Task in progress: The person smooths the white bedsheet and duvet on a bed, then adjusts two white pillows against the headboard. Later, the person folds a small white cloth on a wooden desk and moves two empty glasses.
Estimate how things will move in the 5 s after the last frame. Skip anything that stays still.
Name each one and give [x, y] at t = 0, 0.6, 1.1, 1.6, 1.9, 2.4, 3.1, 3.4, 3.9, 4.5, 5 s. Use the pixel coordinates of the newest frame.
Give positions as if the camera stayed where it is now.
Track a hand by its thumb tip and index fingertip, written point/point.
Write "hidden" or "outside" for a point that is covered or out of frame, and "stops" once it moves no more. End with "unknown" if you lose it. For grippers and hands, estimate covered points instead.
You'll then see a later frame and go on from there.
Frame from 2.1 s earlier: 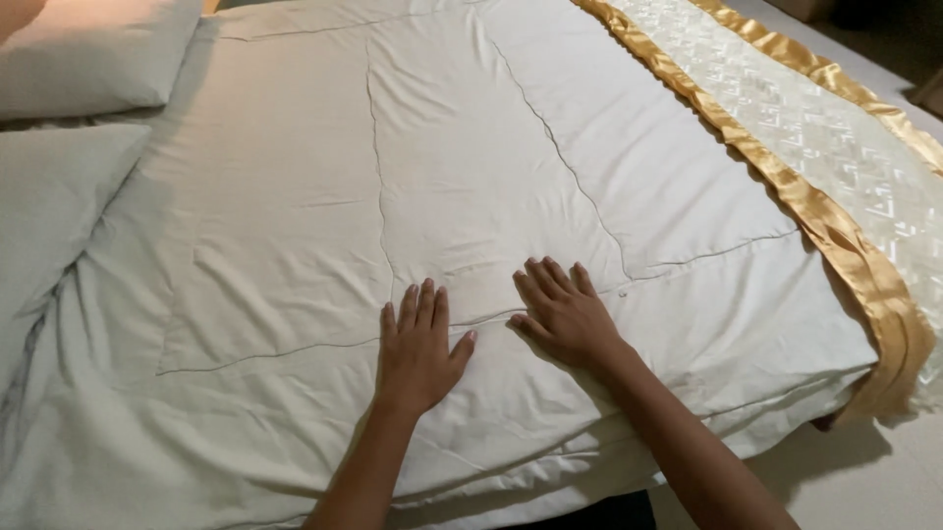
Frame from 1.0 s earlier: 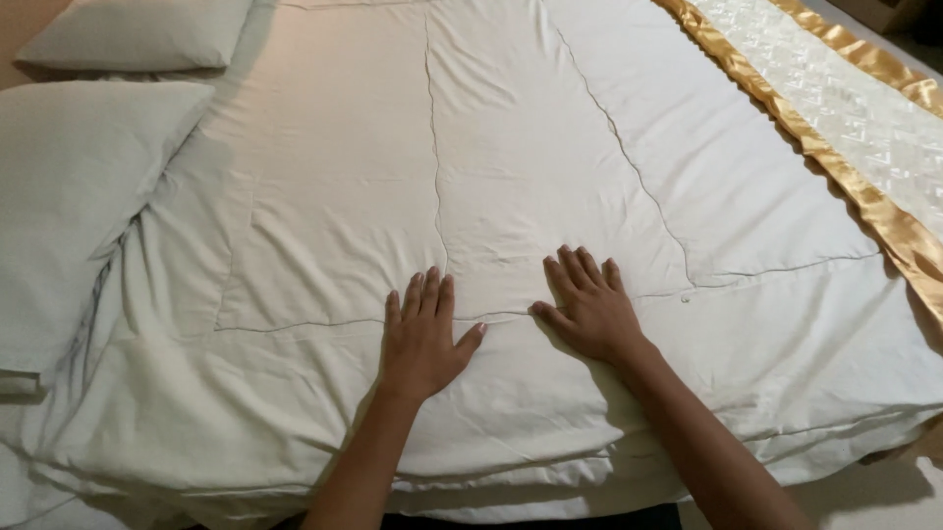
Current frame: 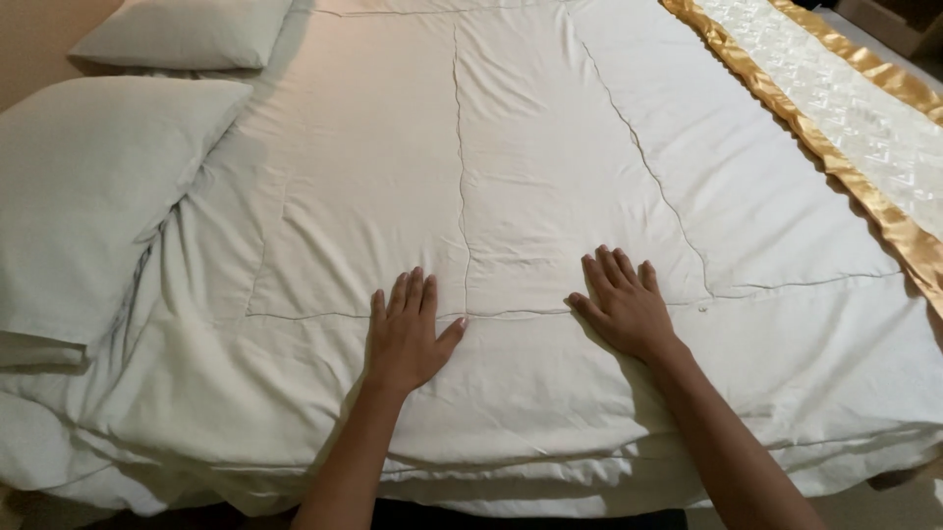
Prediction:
white pillow: [91, 191] [91, 191] [91, 191] [91, 191] [91, 191] [91, 191] [91, 191] [91, 191] [91, 191] [91, 191] outside
left hand: [462, 321]/[427, 276] [461, 360]/[421, 311] [460, 369]/[419, 318] [418, 265]/[375, 224] [314, 178]/[260, 132] outside outside outside [29, 53]/outside [92, 192]/[9, 156] [42, 160]/outside
right hand: [572, 299]/[591, 256] [578, 314]/[593, 271] [580, 314]/[596, 271] [572, 231]/[575, 178] [599, 106]/[591, 47] outside outside outside [133, 42]/outside [148, 79]/[83, 57] [122, 56]/[76, 32]

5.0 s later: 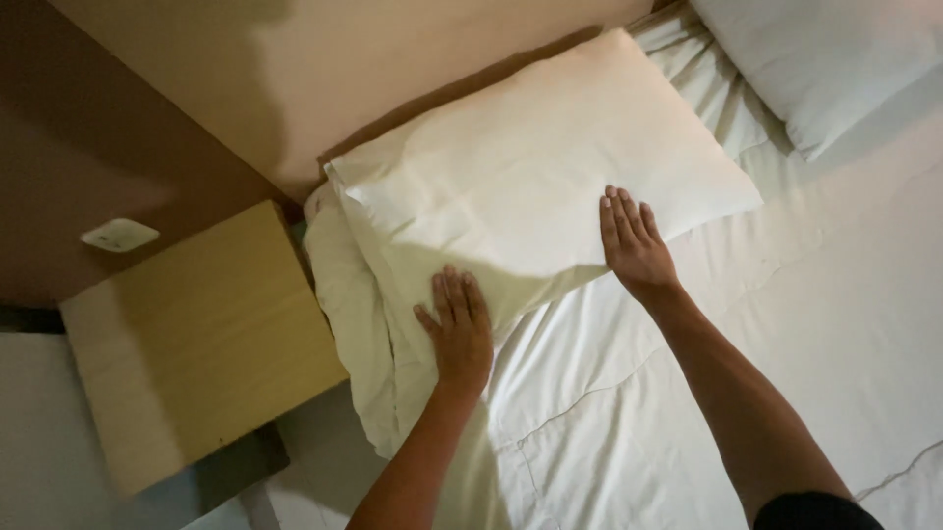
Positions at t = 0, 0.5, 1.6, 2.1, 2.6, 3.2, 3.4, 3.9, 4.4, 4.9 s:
white pillow: [533, 184] [594, 172] [521, 212] [516, 200] [523, 204] [533, 206] [536, 196] [557, 224] [568, 205] [539, 214]
left hand: [477, 313]/[466, 275] [487, 281]/[473, 219] [491, 348]/[457, 289] [491, 288]/[455, 242] [481, 310]/[444, 264] [541, 265]/[501, 218] [537, 223]/[503, 180] [507, 213]/[466, 178] [558, 234]/[518, 185] [598, 258]/[572, 199]
right hand: [616, 231]/[608, 198] [684, 170]/[673, 136] [612, 283]/[612, 231] [498, 276]/[488, 226] [534, 264]/[533, 213] [657, 193]/[688, 151] [552, 195]/[547, 147] [589, 142]/[583, 112] [607, 188]/[613, 138] [713, 224]/[732, 194]

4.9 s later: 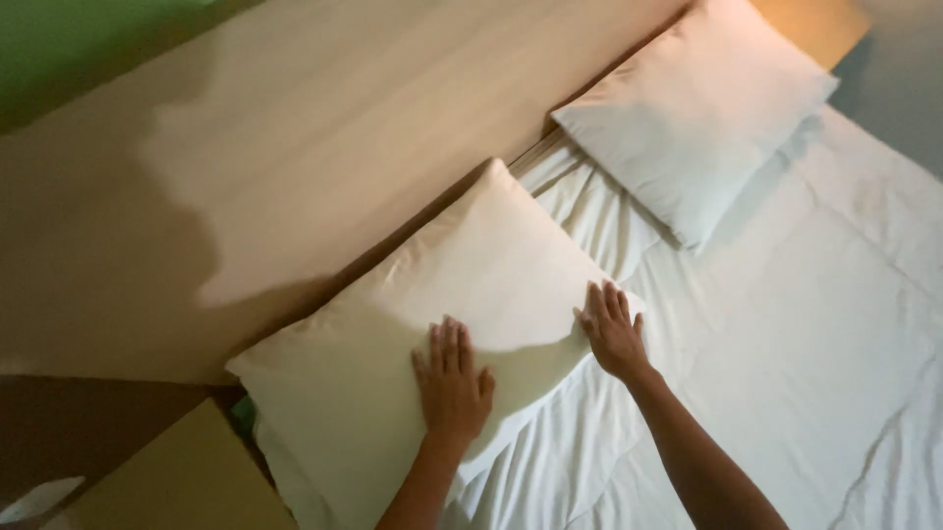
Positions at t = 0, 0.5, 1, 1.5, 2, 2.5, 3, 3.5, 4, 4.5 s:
white pillow: [435, 342] [402, 420] stops
left hand: [487, 368]/[459, 324] [559, 485]/[545, 421] outside outside outside outside outside outside/[864, 521] [837, 519]/[849, 483] outside
right hand: [581, 314]/[594, 284] [714, 529]/[755, 489] outside outside outside outside outside outside outside outside

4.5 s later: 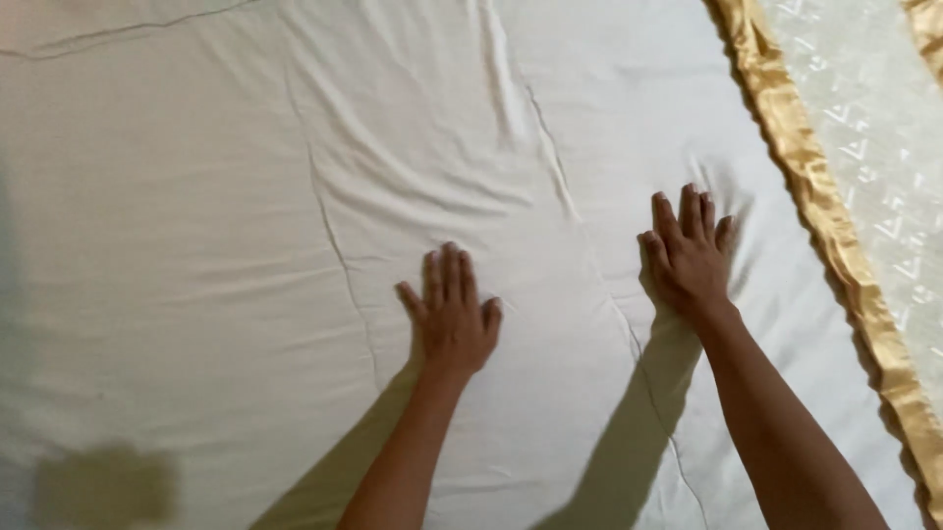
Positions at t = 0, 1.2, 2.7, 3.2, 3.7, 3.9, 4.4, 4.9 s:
left hand: [496, 300]/[460, 254] [404, 296]/[364, 255] outside/[143, 508] outside outside outside outside outside
right hand: [650, 234]/[661, 194] [472, 249]/[488, 200] [213, 520]/[223, 448] outside outside outside outside outside

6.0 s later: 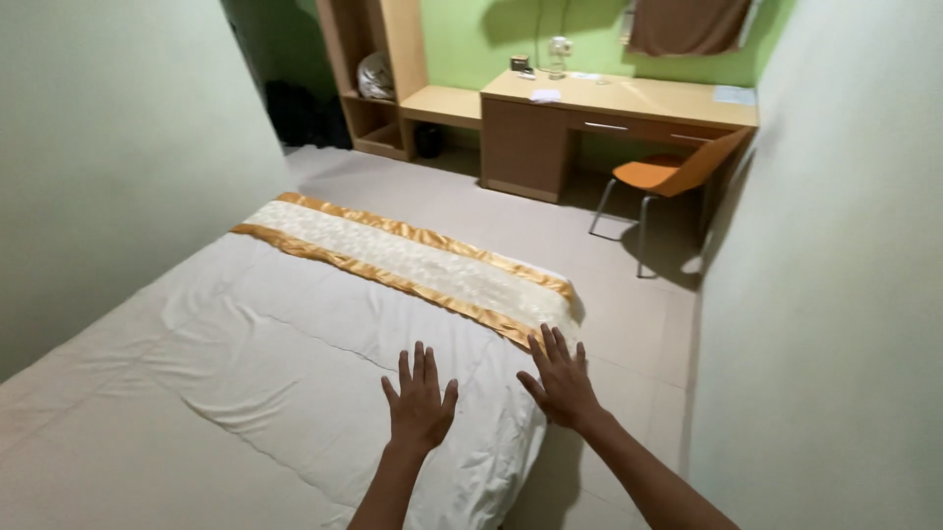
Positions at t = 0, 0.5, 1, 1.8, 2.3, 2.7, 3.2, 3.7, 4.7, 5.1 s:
left hand: [454, 384]/[426, 351] [548, 341]/[525, 306] [604, 282]/[587, 251] [612, 200]/[600, 182] [602, 170]/[586, 156] [572, 160]/[552, 149] [540, 145]/[520, 139] [522, 132]/[503, 129] [487, 118]/[471, 114] [484, 108]/[470, 104]
right hand: [520, 375]/[533, 335] [605, 338]/[627, 308] [652, 293]/[677, 274] [650, 207]/[668, 198] [632, 169]/[639, 158] [590, 156]/[589, 146] [550, 140]/[542, 132] [527, 126]/[517, 120] [498, 112]/[494, 106] [496, 102]/[496, 95]

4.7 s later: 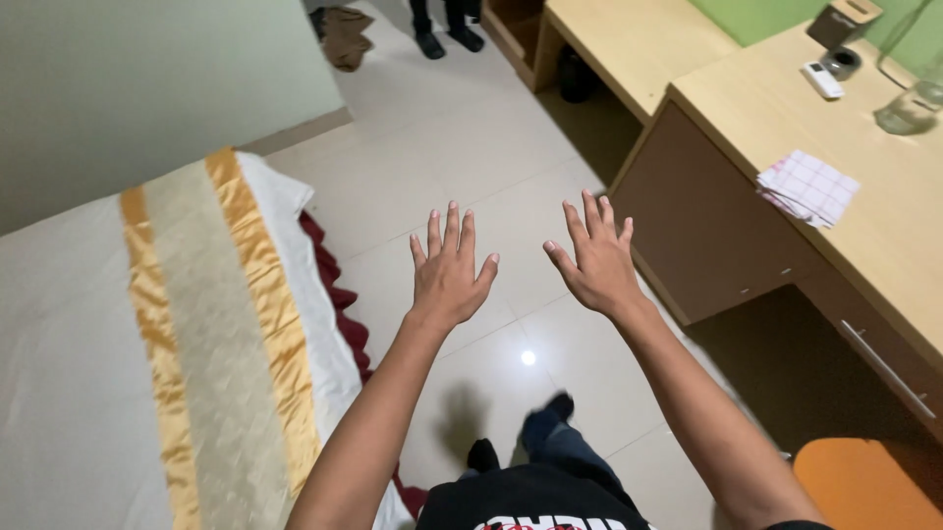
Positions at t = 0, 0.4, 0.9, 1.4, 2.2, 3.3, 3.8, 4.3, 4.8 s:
white cloth with pink checks: [807, 188] [807, 188] [807, 188] [807, 188] [807, 188] [683, 209] [685, 215] [676, 200] [669, 201]
left hand: [494, 258]/[466, 213] [541, 189]/[522, 149] [595, 135]/[590, 97] [625, 96]/[634, 63] [630, 122]/[640, 102] [643, 168]/[656, 148] [643, 167]/[657, 142] [669, 177]/[683, 154] [672, 176]/[685, 165]
right hand: [547, 245]/[568, 204] [595, 181]/[623, 147] [646, 144]/[680, 124] [668, 117]/[709, 107] [668, 156]/[699, 158] [669, 181]/[698, 174] [666, 186]/[700, 183] [683, 184]/[707, 179] [673, 187]/[694, 183]

